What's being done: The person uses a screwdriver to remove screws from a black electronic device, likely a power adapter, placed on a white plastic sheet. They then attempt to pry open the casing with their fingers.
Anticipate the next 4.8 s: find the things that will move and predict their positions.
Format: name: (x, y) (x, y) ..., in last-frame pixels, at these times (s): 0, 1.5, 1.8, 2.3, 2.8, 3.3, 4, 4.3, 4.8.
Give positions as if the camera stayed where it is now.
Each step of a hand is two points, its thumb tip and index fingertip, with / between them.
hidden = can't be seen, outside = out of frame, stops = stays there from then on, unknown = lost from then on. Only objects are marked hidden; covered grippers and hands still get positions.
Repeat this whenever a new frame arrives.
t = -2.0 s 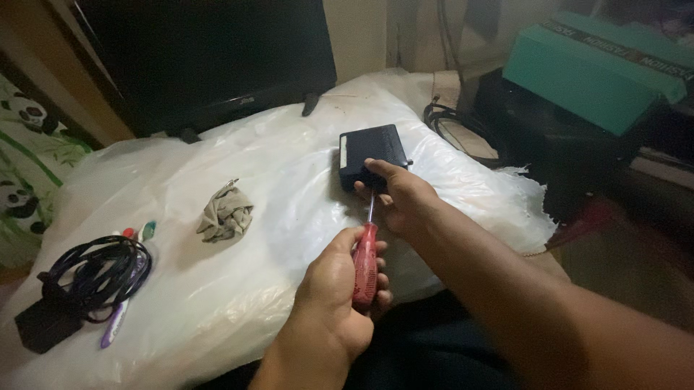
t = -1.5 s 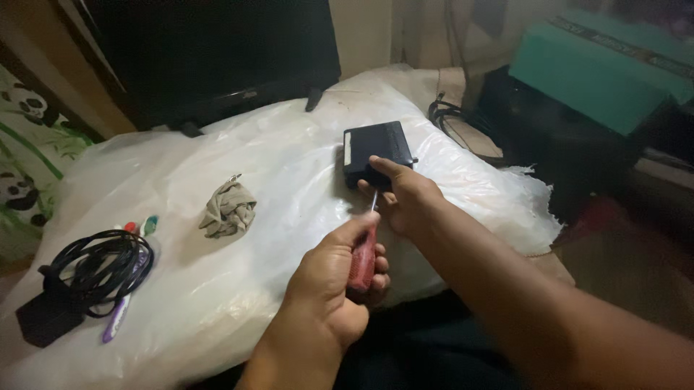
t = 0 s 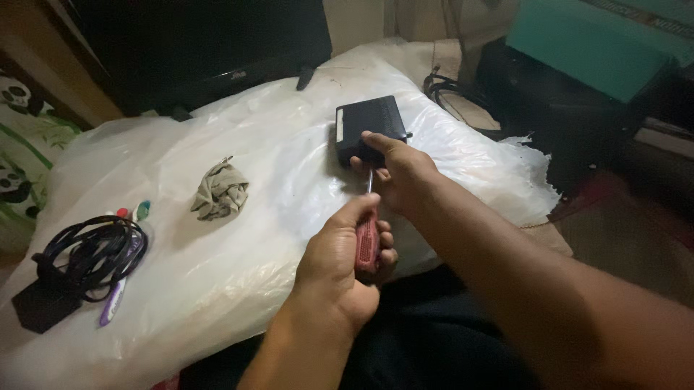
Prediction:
left hand: (369, 195)/(373, 208) (375, 201)/(379, 208) (364, 204)/(381, 213) (361, 200)/(386, 205) (365, 203)/(382, 214) (364, 197)/(377, 210) (364, 196)/(367, 210) (354, 200)/(375, 211) (359, 202)/(377, 214)

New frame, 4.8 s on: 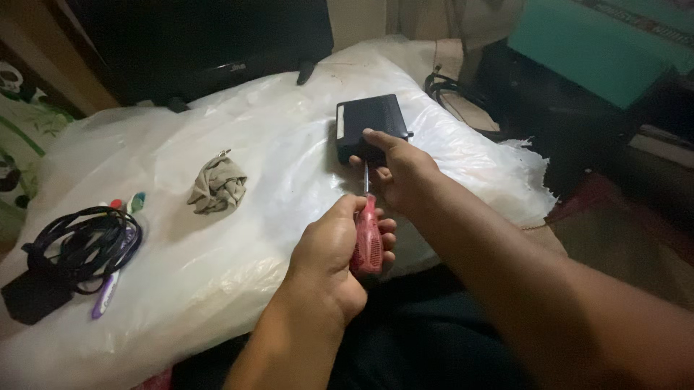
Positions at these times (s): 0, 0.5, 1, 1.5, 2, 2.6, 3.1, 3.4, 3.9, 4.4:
red-handled screwdriver: (368, 217) (367, 220) (368, 221) (364, 220) (365, 222) (364, 224) (366, 224) (365, 219) (365, 221) (326, 213)
left hand: (360, 200)/(377, 213) (361, 200)/(381, 212) (361, 203)/(387, 211) (356, 200)/(381, 208) (361, 203)/(382, 212) (356, 195)/(376, 212) (353, 194)/(377, 210) (355, 195)/(373, 210) (364, 196)/(373, 210) (339, 197)/(342, 217)
right hand: (373, 139)/(381, 156) (370, 132)/(373, 148) (369, 130)/(371, 148) (368, 131)/(369, 149) (376, 138)/(382, 160) (367, 130)/(367, 140) (369, 131)/(371, 149) (369, 132)/(371, 145) (371, 133)/(378, 150) (374, 135)/(384, 151)

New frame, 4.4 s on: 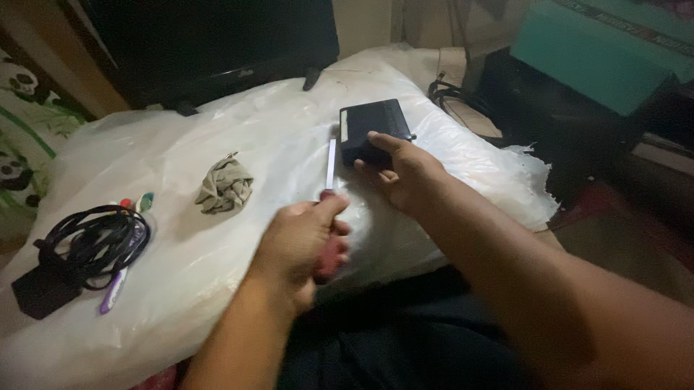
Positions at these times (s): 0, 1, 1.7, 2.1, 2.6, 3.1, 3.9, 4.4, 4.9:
black electronic box with white stripe: (375, 130) (357, 141) (363, 175) (355, 180) (355, 181) (356, 183) (350, 178) stops
red-handled screwdriver: (329, 210) hidden (267, 180) (267, 180) (261, 183) (299, 162) (319, 103) (359, 76) (378, 69)
left hand: (342, 198)/(344, 218) (290, 124)/(316, 132) (324, 175)/(331, 174) (327, 194)/(307, 202) (266, 189)/(245, 198) (272, 172)/(277, 178) (290, 88)/(293, 96) (366, 46)/(355, 55) (391, 43)/(382, 37)
right hand: (376, 138)/(386, 154) (399, 130)/(403, 143) (407, 144)/(395, 162) (400, 154)/(396, 165) (399, 184)/(406, 161) (396, 187)/(404, 166) (384, 196)/(396, 159) (399, 179)/(395, 170) (400, 175)/(395, 169)

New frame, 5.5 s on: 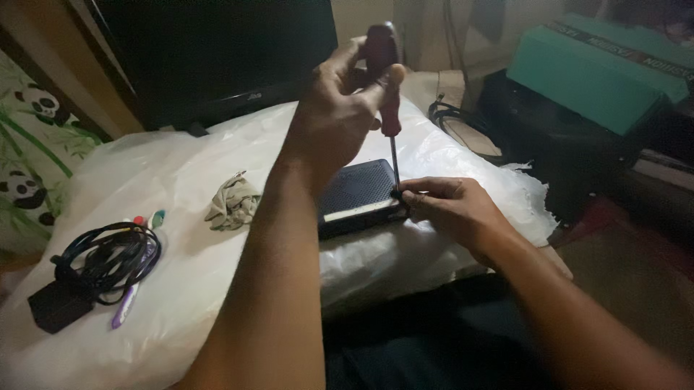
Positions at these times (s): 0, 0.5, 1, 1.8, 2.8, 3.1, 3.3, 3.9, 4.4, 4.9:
red-handled screwdriver: (389, 108) (383, 105) (407, 85) (394, 107) (396, 52) (415, 65) (398, 58) (402, 85) (398, 94) (399, 98)
left hand: (399, 72)/(388, 63) (375, 66)/(377, 54) (386, 10)/(417, 37) (401, 29)/(392, 47) (420, 25)/(374, 34) (404, 31)/(412, 32) (408, 39)/(384, 35) (404, 40)/(398, 53) (404, 51)/(399, 54) (391, 56)/(395, 59)

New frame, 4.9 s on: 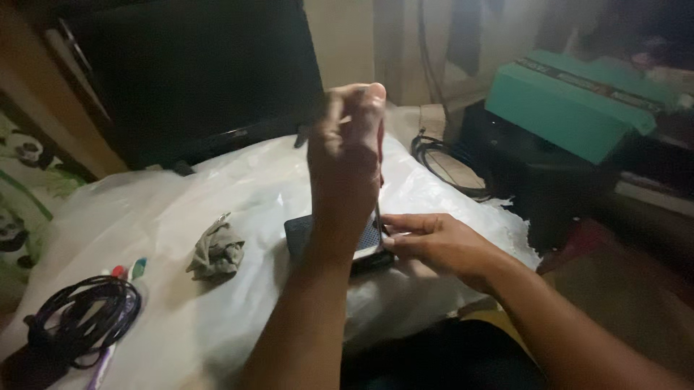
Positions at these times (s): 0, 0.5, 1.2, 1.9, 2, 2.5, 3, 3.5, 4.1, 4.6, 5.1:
red-handled screwdriver: (380, 160) (382, 165) (373, 164) (388, 163) (379, 163) (391, 166) (390, 166) (374, 161) (366, 158) (372, 153) (365, 153)
left hand: (373, 109)/(377, 110) (392, 104)/(373, 90) (368, 95)/(343, 85) (385, 98)/(391, 104) (360, 90)/(383, 83) (398, 106)/(403, 87) (400, 101)/(385, 64) (398, 100)/(362, 86) (389, 101)/(354, 93) (402, 90)/(362, 86) (386, 101)/(357, 78)

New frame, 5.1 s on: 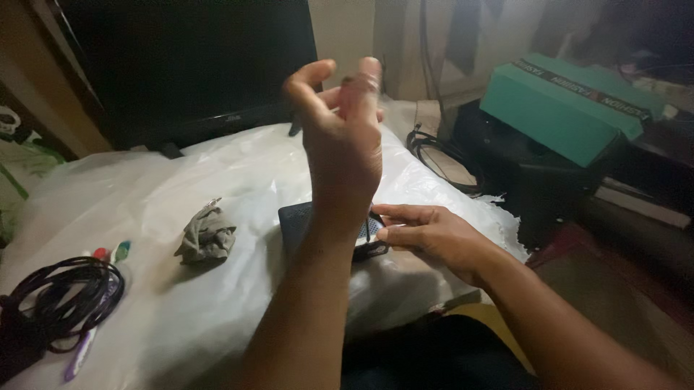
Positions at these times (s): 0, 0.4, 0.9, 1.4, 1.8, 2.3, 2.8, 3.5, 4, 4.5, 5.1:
red-handled screwdriver: (362, 141) (376, 149) (362, 151) (359, 151) (376, 151) (371, 149) (375, 149) (359, 150) (368, 145) stops
left hand: (386, 87)/(357, 62) (365, 75)/(376, 70) (374, 65)/(367, 83) (374, 74)/(367, 89) (373, 73)/(379, 84) (366, 77)/(378, 65) (372, 80)/(382, 73) (370, 78)/(350, 83) (358, 78)/(349, 82) (367, 71)/(368, 74) (391, 67)/(366, 73)
right hand: (381, 232)/(376, 214) (383, 234)/(375, 217) (385, 233)/(379, 221) (386, 232)/(377, 230) (385, 234)/(373, 229) (389, 231)/(376, 217) (389, 230)/(375, 226) stops

